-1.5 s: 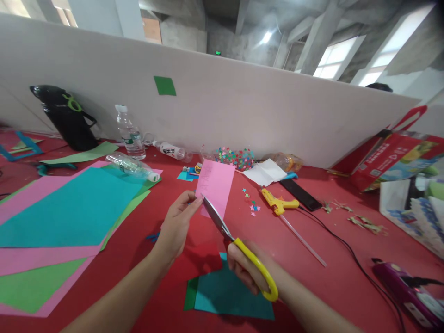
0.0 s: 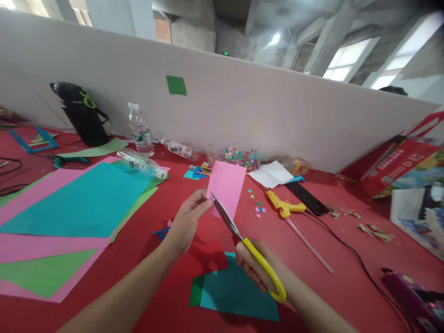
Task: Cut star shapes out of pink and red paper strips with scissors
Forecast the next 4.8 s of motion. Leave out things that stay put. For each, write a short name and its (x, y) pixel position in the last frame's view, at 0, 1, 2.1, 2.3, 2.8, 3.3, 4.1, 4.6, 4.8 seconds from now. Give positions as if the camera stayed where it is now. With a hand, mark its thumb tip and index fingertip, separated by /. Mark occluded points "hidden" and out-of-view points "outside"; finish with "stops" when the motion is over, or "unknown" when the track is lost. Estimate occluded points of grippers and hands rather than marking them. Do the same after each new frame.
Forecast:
yellow-handled scissors: (242, 240) (241, 239) (240, 236) (241, 237) (284, 215) (248, 224) (259, 224) (248, 234) (246, 240)
pink paper strip: (226, 188) (226, 192) (227, 196) (229, 198) (218, 212) (228, 256) (228, 255) (226, 258) (226, 258)
left hand: (214, 199)/(216, 202) (217, 202)/(215, 206) (216, 207)/(214, 211) (218, 208)/(217, 211) (214, 214)/(208, 216) (229, 243)/(225, 248) (241, 235)/(238, 241) (207, 195)/(205, 199) (208, 198)/(207, 201)
right hand: (232, 243)/(239, 263) (229, 243)/(239, 261) (230, 240)/(238, 262) (231, 237)/(240, 261) (276, 211)/(264, 229) (238, 238)/(246, 243) (243, 231)/(248, 241) (236, 246)/(247, 253) (233, 253)/(249, 259)

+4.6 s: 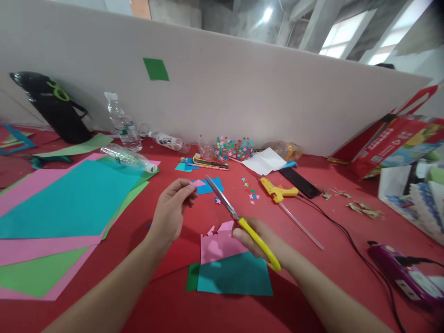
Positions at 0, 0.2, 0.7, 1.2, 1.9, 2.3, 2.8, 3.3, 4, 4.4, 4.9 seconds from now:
yellow-handled scissors: (239, 221) (237, 226) (237, 227) (237, 227) (237, 226) (237, 226) (237, 226) (237, 227) (238, 227) (240, 227) (235, 232)
left hand: (196, 186)/(193, 190) (197, 188)/(196, 192) (202, 190)/(202, 197) (202, 189)/(201, 198) (201, 189)/(201, 197) (201, 189)/(201, 196) (201, 189)/(201, 196) (198, 188)/(198, 195) (201, 190)/(201, 198) stops
right hand: (227, 233)/(239, 239) (225, 240)/(241, 244) (226, 234)/(240, 247) (226, 232)/(236, 248) (226, 231)/(237, 247) (224, 231)/(240, 246) (224, 232)/(239, 246) (225, 236)/(239, 247) (229, 234)/(235, 251) (226, 233)/(237, 248) (222, 234)/(232, 253)

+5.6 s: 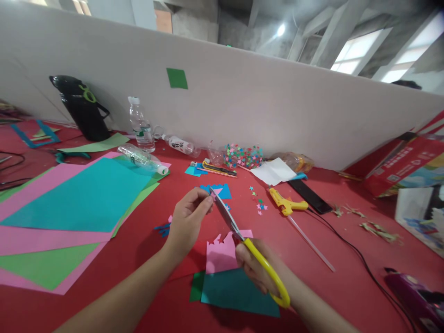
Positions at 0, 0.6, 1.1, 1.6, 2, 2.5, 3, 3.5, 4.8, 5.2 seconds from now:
yellow-handled scissors: (245, 240) (242, 242) (241, 239) (264, 211) (259, 214) (260, 213) (258, 211) (249, 230) (259, 221) (249, 235)
pink paper strip: (225, 253) (225, 253) (225, 253) (225, 253) (225, 253) (229, 250) (223, 244) (219, 261) (199, 183) (198, 181)
small pink star cutout: (214, 194) (211, 196) (207, 195) (219, 210) (226, 213) stops
left hand: (211, 197)/(212, 204) (211, 196)/(208, 206) (206, 195)/(201, 202) (218, 209)/(217, 215) (207, 204)/(212, 203) (228, 245)/(225, 234) (229, 236)/(230, 235) (228, 238)/(233, 220) (218, 193)/(218, 202) (216, 195)/(217, 209)
right hand: (231, 247)/(242, 262) (227, 247)/(239, 262) (230, 240)/(238, 262) (256, 211)/(256, 232) (250, 212)/(257, 231) (248, 212)/(258, 229) (247, 222)/(257, 228) (247, 248)/(248, 247) (244, 229)/(255, 236) (234, 243)/(251, 256)

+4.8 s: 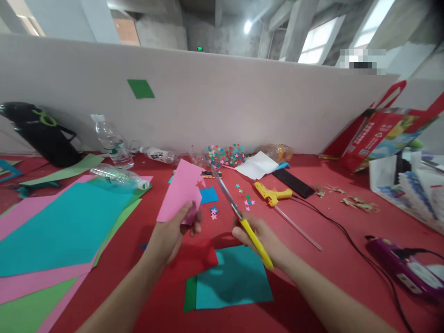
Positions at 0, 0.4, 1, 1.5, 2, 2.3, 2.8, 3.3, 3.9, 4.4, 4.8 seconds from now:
yellow-handled scissors: (242, 220) (235, 235) (236, 236) (234, 237) (236, 236) (235, 236) (235, 236) (241, 228) (239, 234) stops
pink paper strip: (182, 192) (180, 191) (185, 191) (187, 191) (186, 191) (187, 191) (186, 191) (192, 191) (187, 204) (185, 206) (186, 208)
left hand: (197, 201)/(199, 210) (194, 203)/(198, 217) (197, 205)/(204, 220) (198, 205)/(203, 221) (196, 205)/(202, 221) (196, 206)/(201, 222) (196, 206)/(201, 222) (186, 202)/(184, 196) (194, 207)/(193, 203) (193, 206)/(192, 203) (192, 208)/(191, 207)
right hand: (228, 231)/(241, 235) (220, 247)/(240, 255) (223, 246)/(237, 259) (223, 243)/(238, 257) (223, 242)/(239, 256) (224, 242)/(240, 257) (224, 242)/(240, 256) (231, 234)/(244, 250) (229, 243)/(242, 259) (226, 244)/(234, 268) (228, 245)/(242, 259)

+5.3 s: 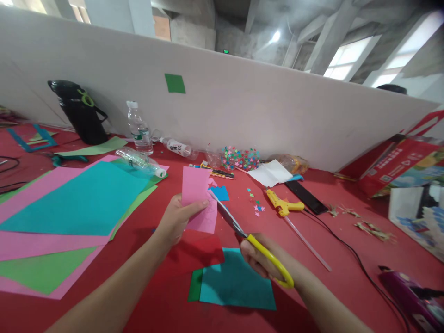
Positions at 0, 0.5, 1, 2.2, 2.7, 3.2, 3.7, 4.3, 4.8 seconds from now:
yellow-handled scissors: (248, 237) (244, 240) (243, 240) (251, 236) (254, 227) (244, 238) (238, 246) (243, 245) (244, 244)
pink paper strip: (199, 200) (202, 201) (201, 201) (200, 200) (216, 180) (207, 178) (201, 182) (205, 181) (206, 181)
left hand: (210, 200)/(208, 199) (214, 199)/(213, 198) (214, 199)/(212, 196) (212, 200)/(212, 199) (221, 214)/(230, 215) (205, 195)/(201, 199) (203, 193)/(205, 205) stops
right hand: (236, 241)/(247, 261) (235, 238)/(237, 267) (231, 240)/(239, 265) (239, 240)/(252, 260) (245, 226)/(245, 252) (233, 239)/(240, 256) (224, 248)/(235, 267) (230, 248)/(238, 267) (231, 247)/(242, 267)

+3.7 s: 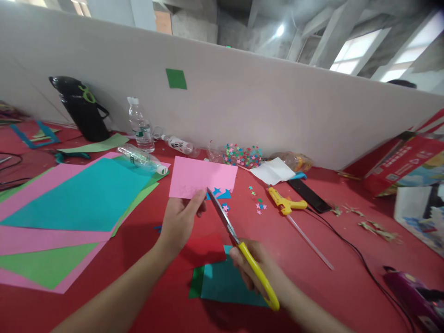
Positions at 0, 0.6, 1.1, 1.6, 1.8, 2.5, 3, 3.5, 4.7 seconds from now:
yellow-handled scissors: (239, 244) (245, 242) (246, 242) (245, 241) (245, 241) (244, 240) (248, 237) stops
right hand: (225, 246)/(236, 265) (232, 246)/(239, 265) (232, 245)/(244, 264) (232, 246)/(243, 265) (232, 244)/(243, 264) (230, 244)/(242, 262) (240, 241)/(243, 262) (238, 238)/(236, 263) (238, 236)/(244, 258)

